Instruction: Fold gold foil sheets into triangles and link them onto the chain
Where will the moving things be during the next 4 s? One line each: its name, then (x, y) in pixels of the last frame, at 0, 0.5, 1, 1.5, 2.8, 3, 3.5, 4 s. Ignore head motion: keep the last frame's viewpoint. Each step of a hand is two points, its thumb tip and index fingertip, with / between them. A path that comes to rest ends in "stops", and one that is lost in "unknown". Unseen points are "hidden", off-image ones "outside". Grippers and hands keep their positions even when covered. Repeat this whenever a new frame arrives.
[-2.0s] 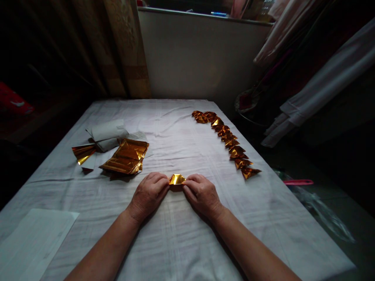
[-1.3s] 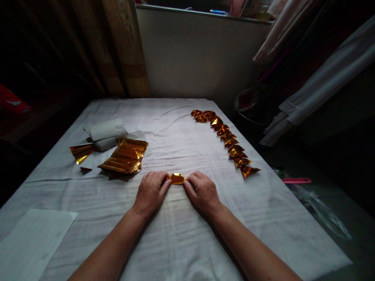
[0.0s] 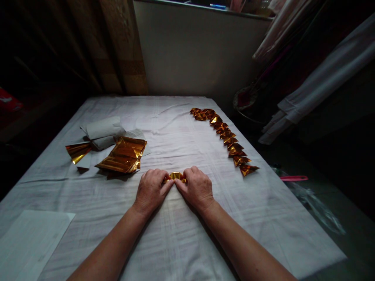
left hand: (172, 180)/(168, 181) (171, 180)/(168, 180) (175, 177)/(168, 180) (168, 177)/(166, 180) (166, 178)/(167, 176) (177, 187)/(180, 175) (169, 196)/(172, 179) (166, 181)/(165, 180)
right hand: (176, 179)/(184, 178) (184, 177)/(185, 178) stops

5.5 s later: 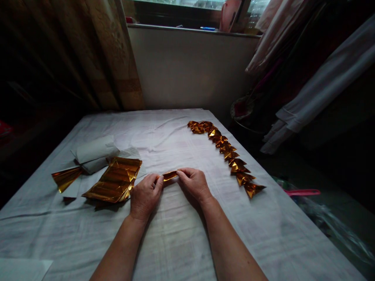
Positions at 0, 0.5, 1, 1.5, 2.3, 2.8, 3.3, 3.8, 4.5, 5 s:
folded gold foil piece: (170, 177) (169, 176) (167, 175) (167, 175) (166, 176) (168, 176) (170, 173) (185, 155) (196, 136) (197, 135)
right hand: (178, 171)/(174, 173) (178, 170)/(174, 174) (176, 172)/(173, 177) (176, 173)/(173, 179) (175, 176)/(172, 182) (179, 175)/(177, 182) (181, 171)/(178, 175) (195, 155)/(191, 156) (200, 145)/(199, 141) (195, 143)/(195, 141)

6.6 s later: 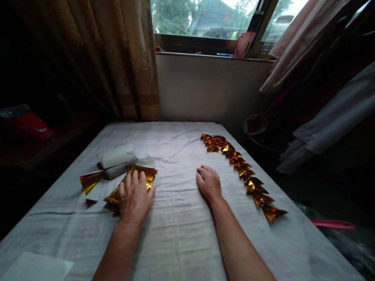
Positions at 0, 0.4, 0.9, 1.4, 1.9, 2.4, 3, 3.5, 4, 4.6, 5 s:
gold foil sheet with white back: (132, 184) (134, 182) (134, 183) (139, 180) (179, 193) (182, 194) (183, 191) (183, 186) (183, 188) (183, 183) (182, 184)
left hand: (152, 185)/(145, 174) (148, 190)/(143, 184) (143, 186)/(144, 193) (154, 182)/(154, 185) (173, 180)/(170, 183) (174, 200)/(178, 188) (182, 206)/(183, 193) (180, 197)/(177, 186) (174, 189)/(173, 179) (195, 202)/(194, 186) (197, 206)/(193, 188)
right hand: (199, 174)/(196, 170) (200, 179)/(196, 176) (201, 181)/(197, 178) (202, 179)/(197, 177) (202, 175)/(196, 169) (197, 180)/(198, 169) (198, 180)/(196, 176) (195, 190)/(189, 188) (196, 197)/(192, 179) (193, 184)/(191, 175) (193, 185)/(192, 175)

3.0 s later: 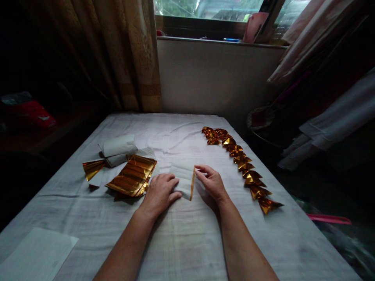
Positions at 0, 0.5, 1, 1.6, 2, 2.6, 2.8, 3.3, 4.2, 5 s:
gold foil sheet with white back: (180, 181) (181, 176) (180, 178) (181, 173) (180, 174) (181, 175) (181, 175) (181, 176) (181, 177) (179, 186)
left hand: (179, 194)/(180, 183) (177, 187)/(174, 176) (172, 178)/(171, 170) (191, 191)/(191, 176) (193, 195)/(190, 178) (191, 197)/(190, 182) (191, 200)/(191, 182) (179, 207)/(180, 188) (176, 202)/(177, 188) (175, 201)/(175, 195)
right hand: (196, 171)/(194, 168) (192, 180)/(186, 179) (192, 187)/(189, 170) (191, 175)/(189, 166) (191, 176)/(190, 166) (192, 178)/(190, 166) (193, 180)/(194, 167) (195, 180)/(195, 166) (180, 197)/(179, 180) (189, 195)/(186, 187)

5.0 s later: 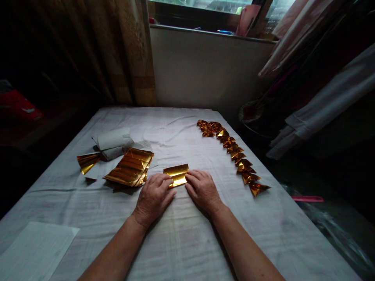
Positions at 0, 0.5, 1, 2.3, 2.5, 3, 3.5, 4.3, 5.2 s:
gold foil sheet with white back: (177, 176) (177, 174) (178, 176) (176, 176) (176, 177) (175, 177) (175, 178) (177, 178) (181, 168)
left hand: (173, 189)/(173, 183) (172, 185)/(173, 183) (170, 182)/(170, 186) (173, 189)/(178, 184) (171, 190)/(176, 186) (167, 196)/(171, 188) (167, 199)/(171, 190) (168, 198)/(174, 190) (161, 192)/(162, 173)
right hand: (186, 183)/(183, 177) (186, 182)/(182, 177) (187, 178)/(187, 179) (188, 175)/(187, 174) (188, 175)/(187, 174) (189, 175)/(187, 175) (186, 176)/(187, 173) (189, 176)/(187, 170) (194, 171)/(193, 168)

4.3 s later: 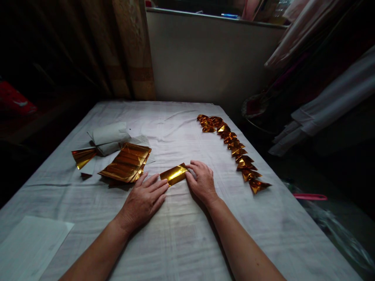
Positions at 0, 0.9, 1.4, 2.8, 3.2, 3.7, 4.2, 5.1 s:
gold foil sheet with white back: (174, 174) (178, 164) (178, 175) (174, 186) (178, 179) (178, 178) (176, 184) (174, 178)
left hand: (165, 195)/(170, 187) (157, 188)/(158, 169) (158, 187)/(153, 165) (170, 178)/(171, 154) (171, 172)/(171, 152) (175, 191)/(183, 183) (172, 199)/(174, 196) (176, 197)/(180, 191)
right hand: (187, 172)/(185, 167) (191, 167)/(190, 165) (188, 167)/(189, 163) (181, 177)/(177, 179) (189, 166)/(188, 171) (191, 176)/(189, 175) (194, 196)/(187, 191) (189, 182)/(191, 186)

